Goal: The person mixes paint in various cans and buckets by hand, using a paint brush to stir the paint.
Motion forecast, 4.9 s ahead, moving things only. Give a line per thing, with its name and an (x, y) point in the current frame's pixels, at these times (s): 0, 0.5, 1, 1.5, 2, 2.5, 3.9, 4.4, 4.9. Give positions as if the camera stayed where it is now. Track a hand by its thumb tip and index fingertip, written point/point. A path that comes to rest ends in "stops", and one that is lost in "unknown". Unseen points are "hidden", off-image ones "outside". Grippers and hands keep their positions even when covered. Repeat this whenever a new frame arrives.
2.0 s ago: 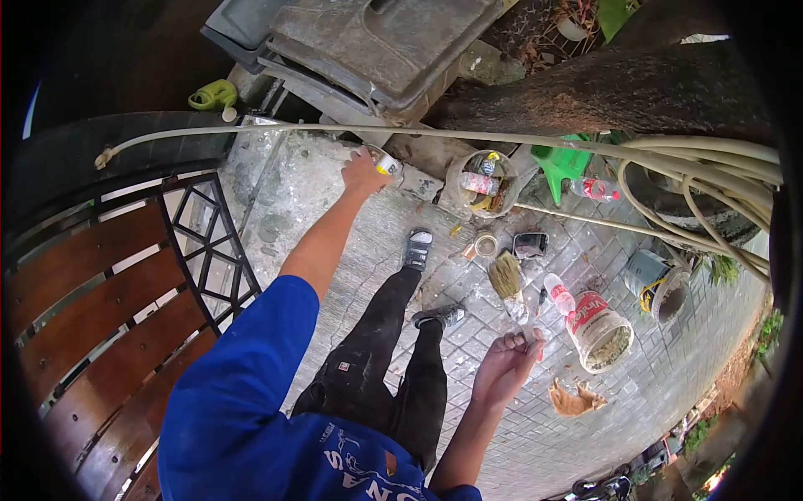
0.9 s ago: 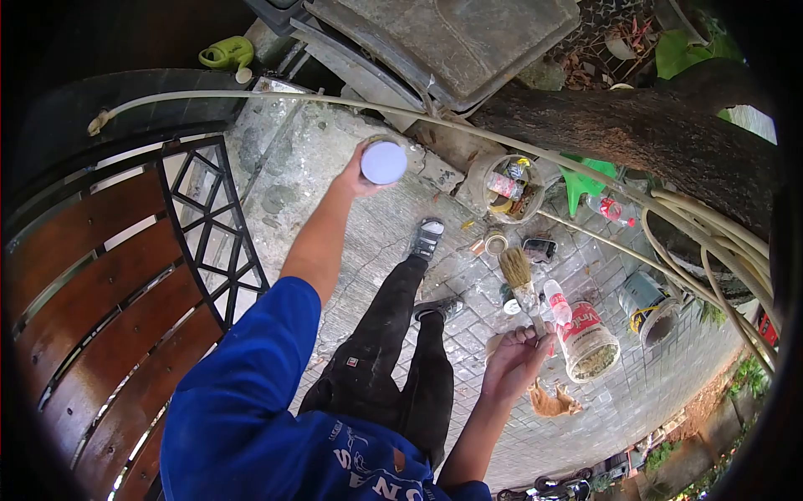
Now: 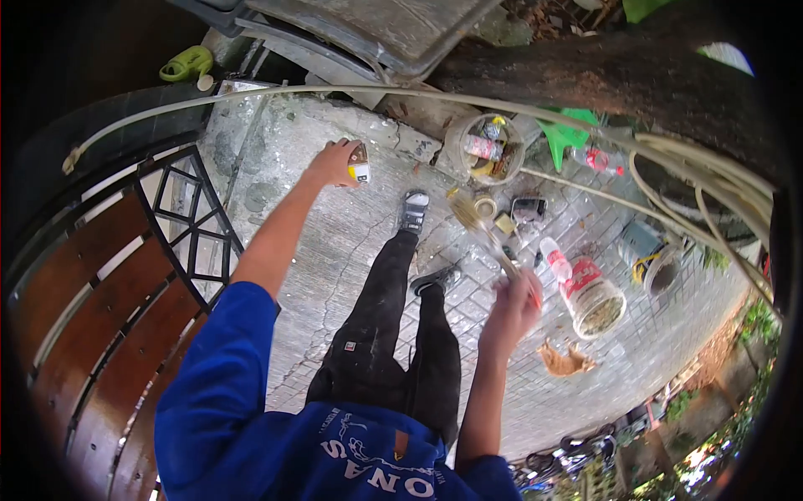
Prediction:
small metal paint can: (353, 163) (337, 161) (328, 162) (332, 145) (335, 137) (333, 133) (322, 163) (361, 261) (504, 381)
paint brush with red-tipped handle: (494, 248) (394, 183) (354, 189) (385, 171) (403, 170) (402, 160) (457, 269) (490, 351) (511, 429)
left hand: (355, 187)/(356, 141) (325, 189)/(344, 130) (308, 184)/(345, 137) (305, 166)/(358, 129) (313, 164)/(359, 122) (311, 163)/(359, 121) (335, 171)/(321, 143) (349, 244)/(371, 243) (505, 391)/(506, 370)
right hand: (520, 276)/(515, 267) (399, 198)/(404, 183) (358, 202)/(355, 187) (398, 178)/(394, 176) (417, 170)/(409, 170) (408, 161)/(403, 167) (469, 276)/(459, 274) (501, 359)/(490, 348) (513, 436)/(512, 429)

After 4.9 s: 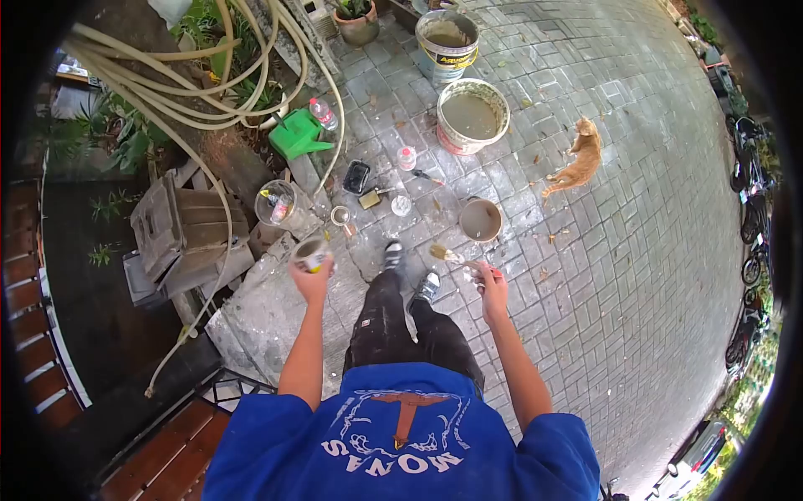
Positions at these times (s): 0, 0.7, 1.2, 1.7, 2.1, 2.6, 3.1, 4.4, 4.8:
small metal paint can: (311, 256) (446, 148) (480, 108) (475, 117) (473, 120) (481, 114) (475, 108) (184, 329) (169, 320)
paint brush with red-tipped handle: (467, 263) (545, 197) (541, 168) (544, 159) (544, 153) (545, 151) (542, 135) (223, 267) (181, 268)
left hand: (328, 257)/(304, 251) (456, 169)/(433, 127) (483, 119)/(475, 97) (475, 127)/(471, 106) (472, 130)/(469, 110) (485, 123)/(473, 105) (486, 117)/(463, 99) (191, 321)/(180, 335) (172, 313)/(167, 326)
right hand: (486, 263)/(477, 262) (567, 205)/(556, 202) (558, 167)/(551, 169) (562, 156)/(554, 159) (562, 149)/(554, 154) (563, 147)/(554, 151) (562, 131)/(553, 134) (220, 247)/(223, 252) (170, 254)/(177, 255)

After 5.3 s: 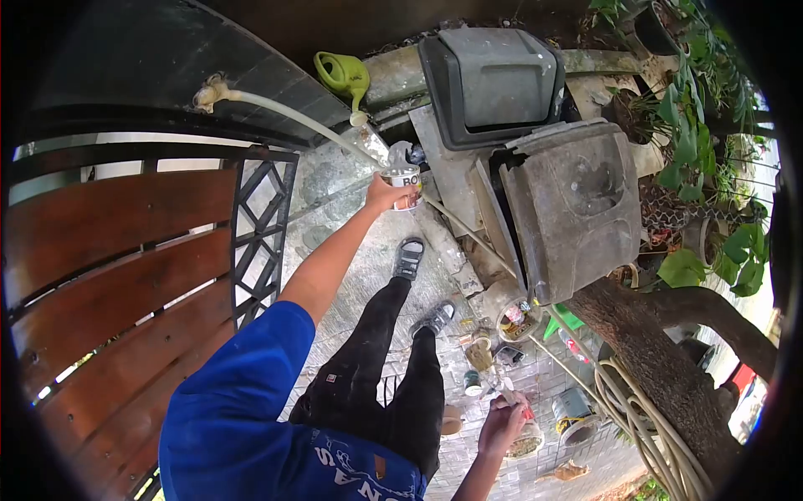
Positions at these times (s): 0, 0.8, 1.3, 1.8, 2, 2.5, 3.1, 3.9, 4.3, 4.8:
small metal paint can: (404, 188) (408, 167) (391, 144) (400, 145) (390, 163) (398, 303) outside outside outside outside
paint brush with red-tipped handle: (498, 382) (486, 359) (477, 361) (484, 366) (492, 373) (462, 447) outside outside outside outside
left hand: (415, 189)/(386, 175) (400, 142)/(405, 170) (369, 124)/(398, 141) (404, 174)/(388, 119) (382, 196)/(384, 123) (364, 319)/(421, 255) outside outside outside outside
right hand: (523, 407)/(514, 394) (516, 387)/(506, 371) (506, 388)/(497, 373) (512, 401)/(503, 383) (517, 413)/(510, 392) (444, 465)/(469, 457) outside outside outside outside

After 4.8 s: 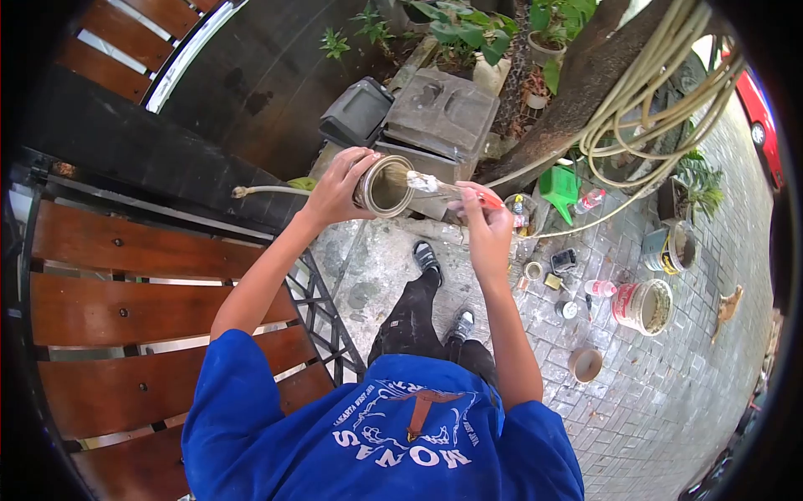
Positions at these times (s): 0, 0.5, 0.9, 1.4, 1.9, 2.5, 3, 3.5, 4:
small metal paint can: (383, 187) (313, 140) (303, 150) (300, 150) (311, 151) (396, 169) (531, 305) (591, 300) (640, 341)
paint brush with red-tipped handle: (439, 188) (449, 168) (447, 171) (428, 160) (424, 157) (453, 172) (562, 322) (636, 338) (651, 386)
left hand: (377, 210)/(377, 154) (313, 157)/(316, 122) (316, 147)/(315, 142) (310, 154)/(311, 143) (315, 136)/(312, 154) (402, 193)/(389, 147) (513, 331)/(552, 272) (560, 332)/(611, 266) (609, 355)/(669, 318)
right hand: (468, 189)/(457, 186) (473, 171)/(469, 172) (465, 168)/(462, 173) (444, 157)/(441, 162) (443, 154)/(441, 157) (481, 169)/(473, 174) (562, 325)/(565, 315) (634, 344)/(636, 334) (642, 395)/(655, 385)

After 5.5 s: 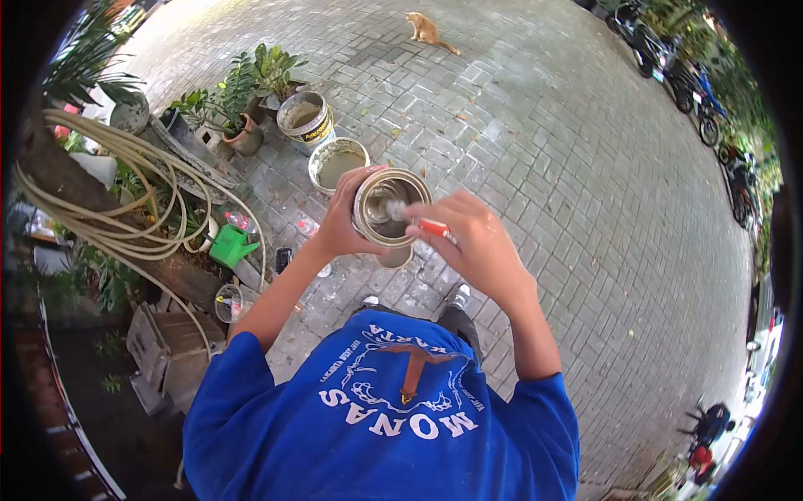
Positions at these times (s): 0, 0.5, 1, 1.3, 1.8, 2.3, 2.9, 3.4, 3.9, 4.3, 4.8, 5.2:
small metal paint can: (390, 207) (525, 153) (494, 75) (442, 42) (398, 16) (383, 13) (324, 82) (335, 158) (344, 167) (351, 174) (339, 163) (335, 156)
paint brush with red-tipped handle: (412, 218) (569, 165) (521, 61) (460, 20) outside outside (357, 41) (369, 107) (373, 118) (371, 117) (363, 111) (358, 103)
left hand: (394, 250)/(377, 169) (522, 189)/(519, 118) (497, 102)/(486, 47) (449, 67)/(430, 21) (407, 29)/(380, 3) (394, 26)/outside (340, 88)/(307, 80) (344, 160)/(327, 156) (353, 168)/(342, 164) (357, 172)/(352, 175) (348, 160)/(343, 166) (345, 152)/(340, 160)
right hand: (418, 238)/(411, 217) (574, 178)/(566, 163) (525, 63)/(524, 61) (462, 23)/(459, 21) outside outside (372, 26)/(367, 34) (374, 92)/(375, 98) (373, 102)/(376, 109) (371, 102)/(374, 109) (364, 97)/(367, 104) (360, 87)/(362, 95)

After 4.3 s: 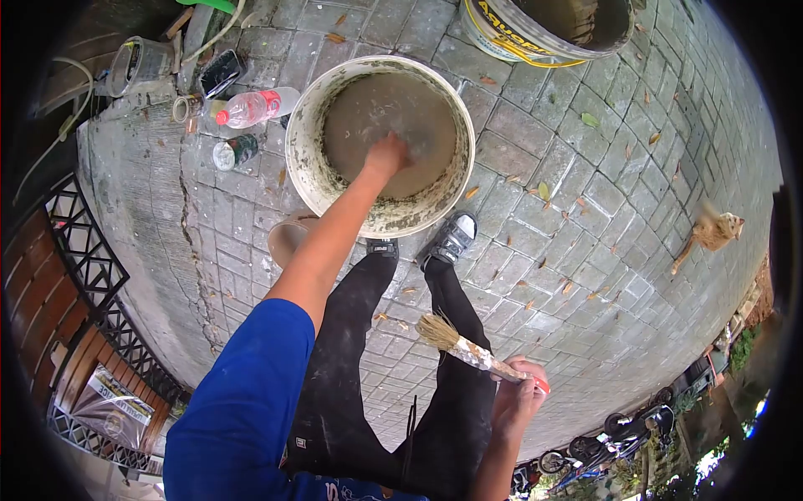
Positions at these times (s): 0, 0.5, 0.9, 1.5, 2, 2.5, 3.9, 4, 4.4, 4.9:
small metal paint can: (403, 150) (387, 151) (367, 174) (385, 187) (409, 183) (369, 155) outside hidden hidden hidden
paint brush with red-tipped handle: (481, 358) (471, 398) (474, 449) (490, 485) (477, 477) (463, 477) hidden hidden hidden hidden
left hand: (408, 164)/(402, 152) (396, 182)/(379, 165) (383, 212)/(356, 199) (375, 187)/(367, 189) (359, 151)/(406, 182) (315, 146)/(379, 175) outside unknown
right hand: (527, 384)/(514, 364) (525, 430)/(507, 402) (534, 486)/(517, 451) outside/(532, 484) outside/(521, 477) outside/(507, 476) unknown

